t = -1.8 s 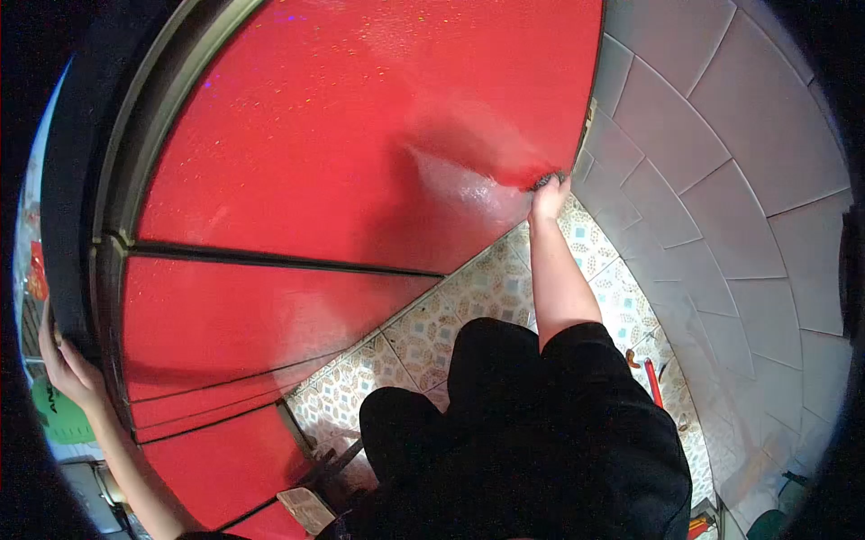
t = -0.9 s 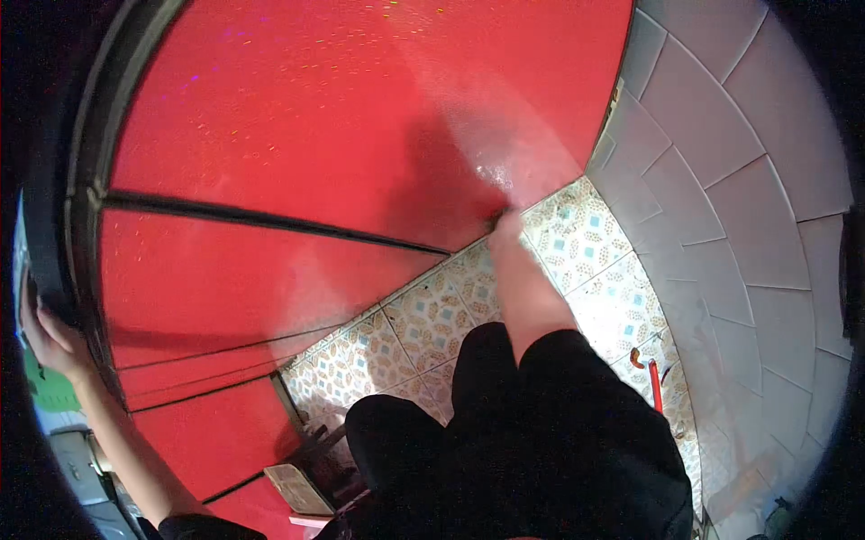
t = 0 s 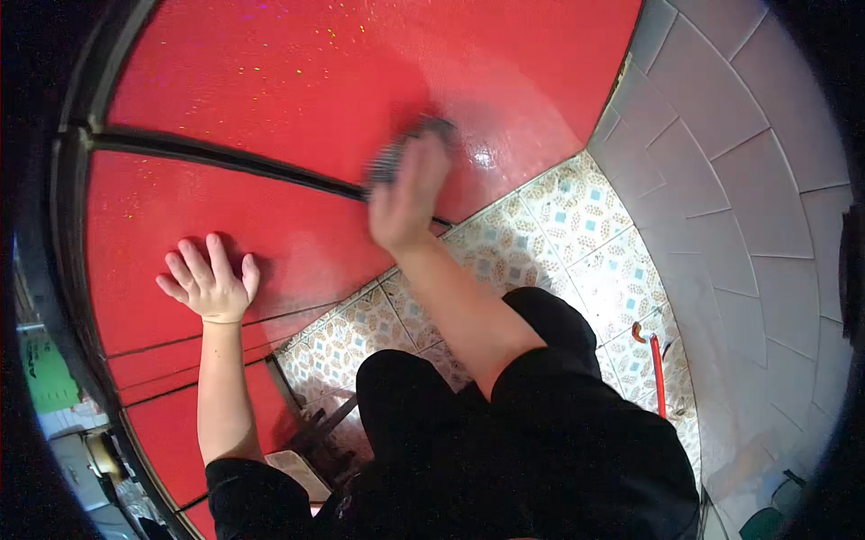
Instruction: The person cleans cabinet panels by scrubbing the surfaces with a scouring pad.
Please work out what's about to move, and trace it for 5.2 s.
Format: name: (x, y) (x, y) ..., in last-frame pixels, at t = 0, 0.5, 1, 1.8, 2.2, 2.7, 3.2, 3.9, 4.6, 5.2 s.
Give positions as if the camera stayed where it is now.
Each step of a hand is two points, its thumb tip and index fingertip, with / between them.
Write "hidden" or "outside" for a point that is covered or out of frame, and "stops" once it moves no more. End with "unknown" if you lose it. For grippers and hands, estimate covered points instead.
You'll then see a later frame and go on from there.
steel wool scouring pad: (408, 151) (500, 123) (502, 194) (467, 199) (80, 244) (98, 367) (86, 323) (76, 272) (84, 240) (78, 233)
left hand: (247, 255)/(210, 228) (247, 255)/(202, 232) (246, 258)/(201, 236) (245, 261)/(217, 234) (241, 371)/(198, 362) (268, 393)/(229, 383) (286, 402)/(247, 390) (292, 409)/(253, 395) (310, 403)/(272, 387) unknown
right hand: (381, 181)/(413, 139) (491, 129)/(528, 107) (516, 179)/(510, 174) (477, 188)/(481, 169) (102, 247)/(49, 232) (121, 377)/(104, 376) (121, 330)/(86, 337) (112, 277)/(65, 279) (122, 244)/(63, 247) (114, 241)/(66, 241)

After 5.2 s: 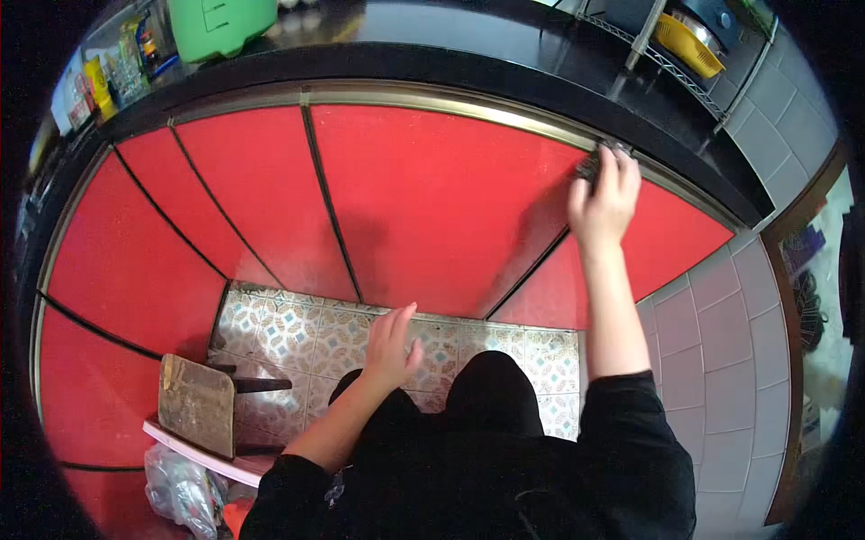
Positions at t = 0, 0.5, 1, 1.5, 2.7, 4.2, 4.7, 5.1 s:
steel wool scouring pad: (601, 165) (560, 147) (428, 109) (644, 234) (322, 118) (466, 140) (400, 127) (355, 178)
right hand: (581, 178)/(591, 146) (553, 173)/(559, 136) (421, 141)/(398, 98) (635, 246)/(642, 220) (338, 148)/(315, 126) (446, 196)/(428, 171) (401, 171)/(379, 143) (365, 231)/(345, 213)

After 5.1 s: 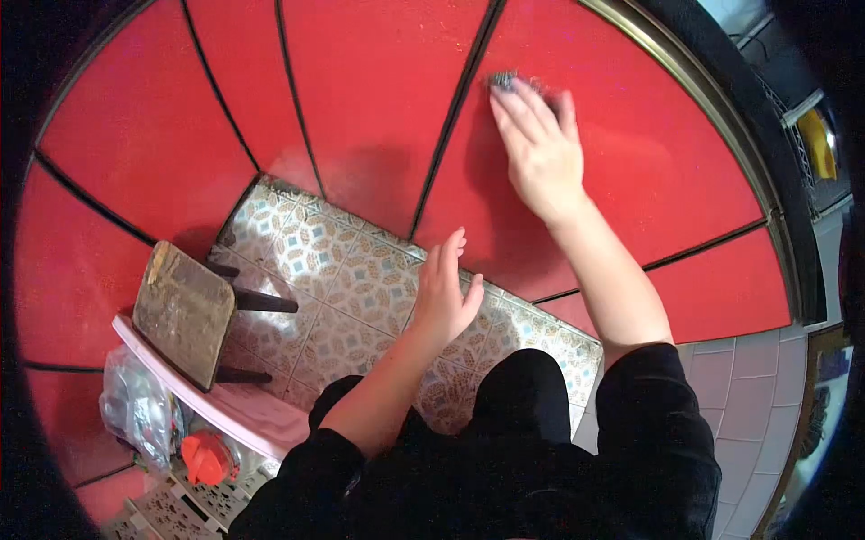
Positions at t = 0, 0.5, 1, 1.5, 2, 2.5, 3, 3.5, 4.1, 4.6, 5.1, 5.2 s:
steel wool scouring pad: (514, 92) (511, 113) (491, 145) (579, 234) (616, 229) (608, 247) (570, 259) (532, 253) (450, 161) (454, 184) (456, 182) (442, 218)
left hand: (477, 278)/(462, 234) (473, 283)/(454, 236) (471, 272)/(452, 226) (481, 279)/(469, 235) (492, 290)/(486, 246) (497, 292)/(491, 249) (502, 304)/(495, 262) (508, 314)/(506, 274) (485, 338)/(478, 311) (474, 337)/(462, 310) stops
right hand: (498, 160)/(483, 126) (502, 183)/(485, 156) (525, 158)/(508, 128) (590, 255)/(584, 234) (618, 254)/(614, 233) (599, 277)/(595, 256) (580, 278)/(572, 257) (540, 276)/(530, 259) (451, 194)/(441, 168) (480, 187)/(457, 176) (456, 214)/(448, 199) (463, 202)/(453, 187)

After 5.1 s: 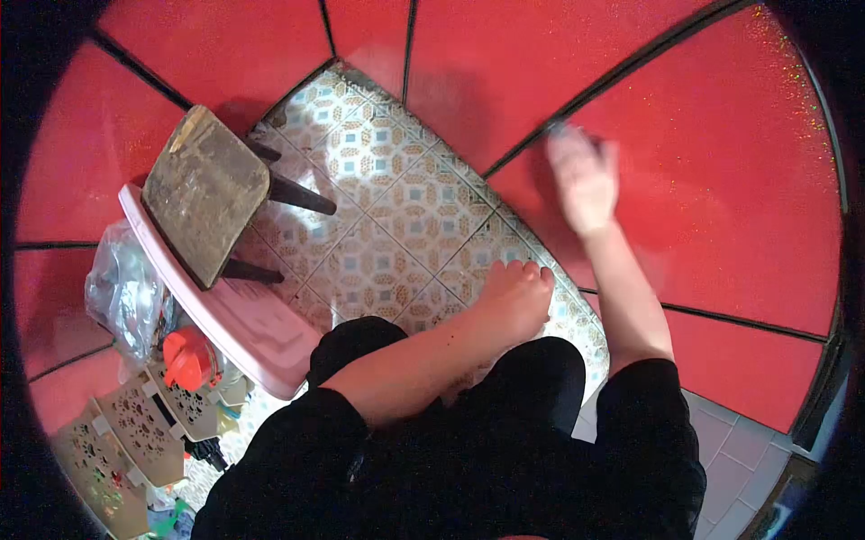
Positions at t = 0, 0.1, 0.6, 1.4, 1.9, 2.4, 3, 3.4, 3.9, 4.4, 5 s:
steel wool scouring pad: (566, 139) (541, 171) (553, 151) (602, 173) (611, 141) (534, 154) (538, 164) (586, 140) (495, 193) (517, 188) (528, 230)
left hand: (541, 316)/(538, 280) (542, 317)/(539, 282) (539, 310)/(539, 283) (603, 207)/(584, 165) (605, 155)/(585, 134) (545, 151)/(540, 153) (540, 147)/(538, 151) (592, 140)/(580, 141) (505, 185)/(505, 186) (524, 180)/(509, 178) (532, 225)/(526, 229)
right hand: (553, 171)/(551, 152) (569, 163)/(566, 143) (548, 191)/(539, 168) (604, 229)/(598, 189) unknown

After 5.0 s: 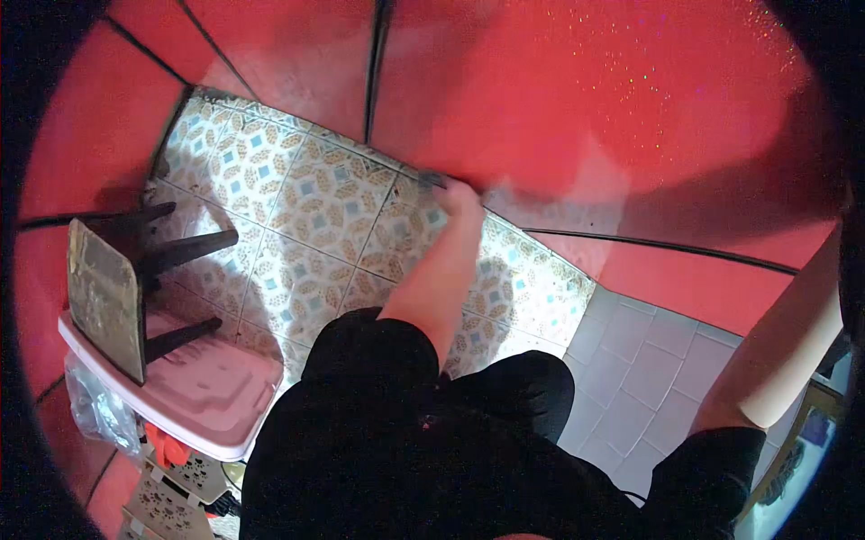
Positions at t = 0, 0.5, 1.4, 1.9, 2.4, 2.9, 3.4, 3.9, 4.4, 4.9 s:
steel wool scouring pad: (439, 182) (376, 135) (557, 227) (538, 212) (515, 196) hidden hidden hidden hidden hidden
left hand: (441, 176)/(438, 181) (383, 133)/(376, 133) (558, 199)/(575, 202) unknown

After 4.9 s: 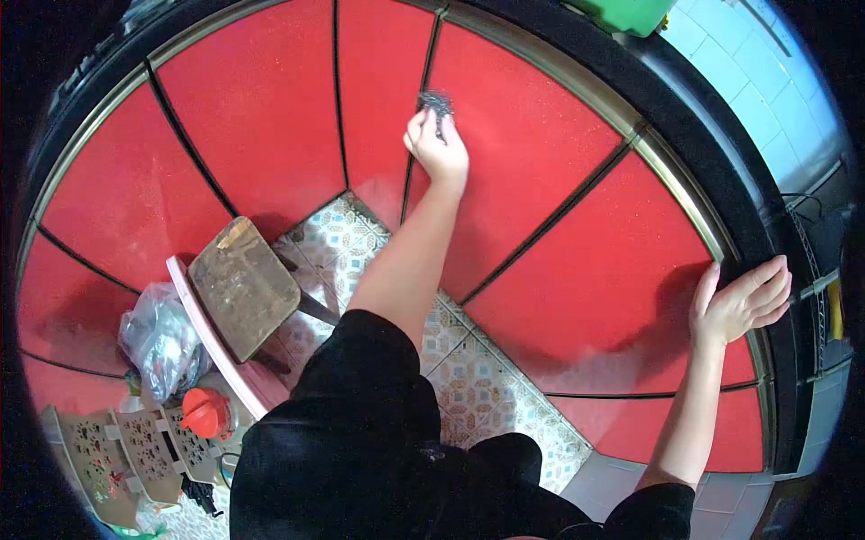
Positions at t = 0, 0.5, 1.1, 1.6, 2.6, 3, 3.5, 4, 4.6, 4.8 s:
steel wool scouring pad: (434, 109) (469, 146) (559, 122) (576, 152) (567, 159) (535, 165) (418, 200) (430, 204) (451, 188) (480, 178)
left hand: (456, 128)/(454, 133) (479, 163)/(474, 154) (552, 139)/(556, 126) (554, 179)/(562, 169) (548, 179)/(554, 172) (528, 179)/(529, 166) (429, 196)/(419, 191) (444, 210)/(435, 203) (463, 198)/(453, 187) (481, 196)/(473, 183)

